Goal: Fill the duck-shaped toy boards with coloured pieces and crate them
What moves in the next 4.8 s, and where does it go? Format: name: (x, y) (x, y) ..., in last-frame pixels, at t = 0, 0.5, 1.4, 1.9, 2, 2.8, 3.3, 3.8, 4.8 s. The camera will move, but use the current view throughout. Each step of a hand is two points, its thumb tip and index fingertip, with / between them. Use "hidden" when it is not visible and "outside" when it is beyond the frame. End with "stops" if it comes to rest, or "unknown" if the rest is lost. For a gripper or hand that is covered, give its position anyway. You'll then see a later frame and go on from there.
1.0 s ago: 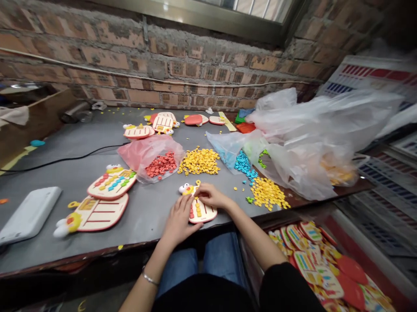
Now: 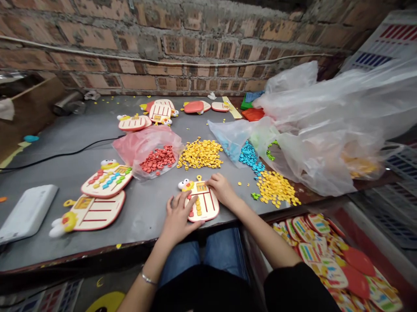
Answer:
small blue plastic piece: hidden hidden (208, 189) (206, 195) (206, 195) (208, 214) stops
left hand: (199, 219)/(197, 197) (200, 220)/(198, 198) (201, 220)/(199, 198) (200, 219)/(199, 198) (200, 220)/(199, 198) (200, 219)/(198, 198) (203, 221)/(207, 208) (203, 222)/(207, 208) (203, 220)/(206, 203)
right hand: (207, 183)/(205, 186) (211, 188)/(208, 191) (210, 194)/(204, 190) (208, 195)/(201, 190) (207, 194)/(201, 190) (245, 200)/(242, 192) (245, 176)/(243, 176) (210, 185)/(209, 187) (247, 178)/(243, 177)

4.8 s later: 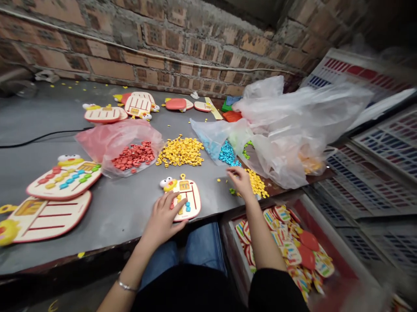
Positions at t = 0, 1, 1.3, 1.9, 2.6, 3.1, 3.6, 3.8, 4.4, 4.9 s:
small green plastic piece: hidden hidden hidden hidden hidden hidden hidden (200, 184) (197, 207) (197, 207)
right hand: (225, 174)/(223, 173) (193, 186)/(191, 189) (187, 194)/(186, 197) (224, 169)/(221, 170) (194, 188)/(192, 192) (193, 196)/(191, 200) (227, 186)/(222, 185) (204, 185)/(198, 182) (232, 188)/(228, 187) (195, 185)/(193, 186)

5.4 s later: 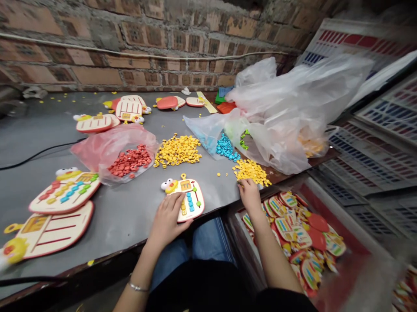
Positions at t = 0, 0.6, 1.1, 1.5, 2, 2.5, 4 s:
right hand: (238, 184)/(235, 183) (195, 182)/(190, 183) (245, 156)/(240, 155) (245, 149)/(243, 147) (226, 158)/(223, 156) (195, 189)/(193, 191) (190, 181)/(191, 184)

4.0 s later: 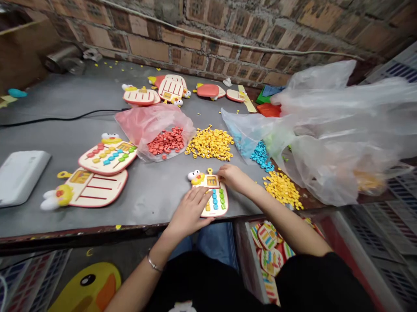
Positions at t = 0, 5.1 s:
cream duck-shaped toy board: (172, 88) (194, 108)
right hand: (219, 178)/(219, 181) (167, 90)/(172, 90)

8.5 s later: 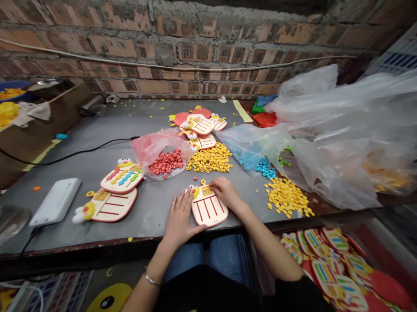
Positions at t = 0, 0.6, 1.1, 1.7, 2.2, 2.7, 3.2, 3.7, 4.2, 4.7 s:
small red plastic piece: (209, 186) (206, 197) (198, 219) stops
small red plastic piece: (195, 179) (195, 179) (188, 176) (211, 188) (218, 198) (198, 202) (201, 216) stops
right hand: (212, 187)/(210, 189) (208, 198)/(203, 191) (192, 182)/(190, 181) (215, 188)/(212, 189) (219, 197)/(217, 199) (199, 201)/(196, 200) (171, 175)/(167, 174) (203, 174)/(203, 174) (221, 184)/(218, 184) (215, 189)/(213, 190)

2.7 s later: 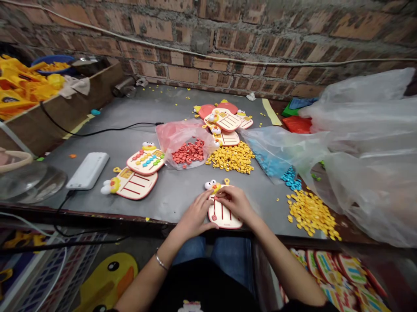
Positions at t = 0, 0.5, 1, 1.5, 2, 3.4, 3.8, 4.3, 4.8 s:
small red plastic piece: (215, 198) (215, 213) stops
left hand: (219, 227)/(218, 203) (220, 229)/(216, 209) (219, 227)/(216, 212) (218, 225)/(216, 211) (219, 225)/(216, 211) (219, 225)/(218, 206) (219, 225)/(219, 206) (220, 225)/(218, 206) (220, 227)/(219, 198)
right hand: (217, 198)/(214, 196) (192, 167)/(188, 165) (226, 172)/(226, 171) (243, 185)/(240, 185) (235, 189)/(232, 190) (241, 187)/(237, 187) (239, 186)/(236, 184) (238, 193)/(235, 195) (218, 201)/(213, 193)

